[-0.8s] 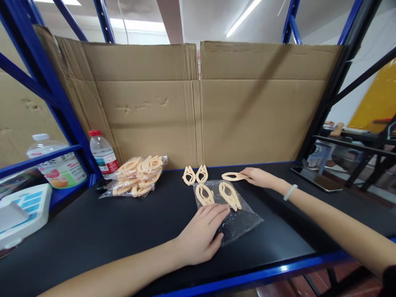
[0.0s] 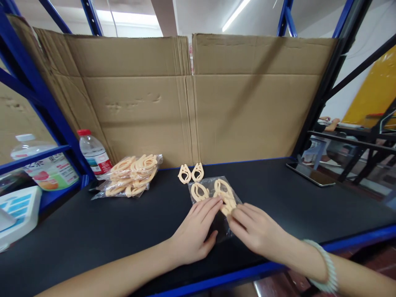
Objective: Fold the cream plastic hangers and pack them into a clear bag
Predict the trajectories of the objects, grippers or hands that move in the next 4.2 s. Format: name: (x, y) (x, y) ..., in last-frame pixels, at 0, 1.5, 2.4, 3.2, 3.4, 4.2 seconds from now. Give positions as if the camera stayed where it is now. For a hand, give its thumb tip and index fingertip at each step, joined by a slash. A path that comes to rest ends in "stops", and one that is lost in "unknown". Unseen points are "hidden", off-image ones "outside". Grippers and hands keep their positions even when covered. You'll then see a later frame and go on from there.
clear plastic bag: (213, 202) (219, 208) (213, 199) (221, 210) (220, 209) (208, 196)
folded cream plastic hanger: (227, 204) (221, 192) (221, 192) (221, 192) (221, 192) hidden
folded cream plastic hanger: (197, 172) (233, 173) (201, 194) (195, 193) stops
folded cream plastic hanger: (184, 174) (184, 174) (184, 174) (179, 173) (187, 165) (219, 203)
left hand: (211, 231)/(225, 204) (213, 236)/(228, 213) (213, 234)/(226, 206) (213, 236)/(227, 213) (212, 235)/(226, 213) (206, 217)/(219, 203)
right hand: (233, 223)/(229, 225) (246, 174)/(241, 172) (222, 222)/(213, 215) (189, 169)/(185, 172) (201, 163)/(195, 165) (225, 221)/(227, 226)

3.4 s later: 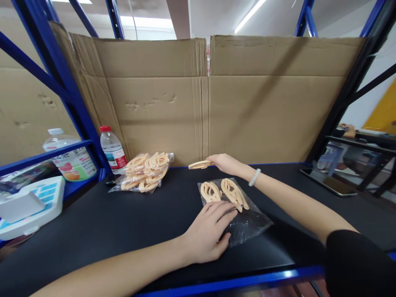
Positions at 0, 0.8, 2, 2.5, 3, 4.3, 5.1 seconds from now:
clear plastic bag: (234, 210) (229, 200) (236, 212) (257, 269) (244, 245) (286, 193) (294, 172)
folded cream plastic hanger: (200, 164) (237, 205) hidden hidden hidden hidden hidden
left hand: (226, 235)/(241, 214) (220, 217)/(234, 204) (207, 218)/(210, 218) (207, 248)/(207, 243) (211, 273)/(216, 267) (252, 180)/(246, 175) (204, 200)/(205, 195)
right hand: (213, 163)/(207, 164) (241, 222)/(242, 227) (254, 205)/(250, 206) (271, 237)/(271, 231) (274, 266)/(266, 252) (282, 170)/(281, 165) (279, 174)/(277, 167)

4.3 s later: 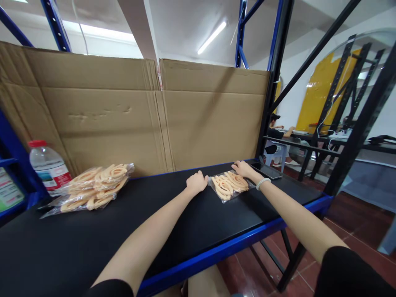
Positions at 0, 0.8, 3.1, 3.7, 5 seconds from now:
clear plastic bag: (228, 186) (237, 168) (227, 177) stops
clear packet of cream hangers: (105, 176) (105, 176) (123, 174) (161, 180) (168, 208)
left hand: (207, 180)/(203, 177) (158, 206)/(160, 201) (106, 184)/(105, 181) (145, 200)/(143, 186) (147, 200)/(147, 197)
right hand: (229, 169)/(230, 164) (231, 173)/(230, 167) (128, 180)/(132, 175) (163, 193)/(165, 187) (184, 203)/(180, 200)

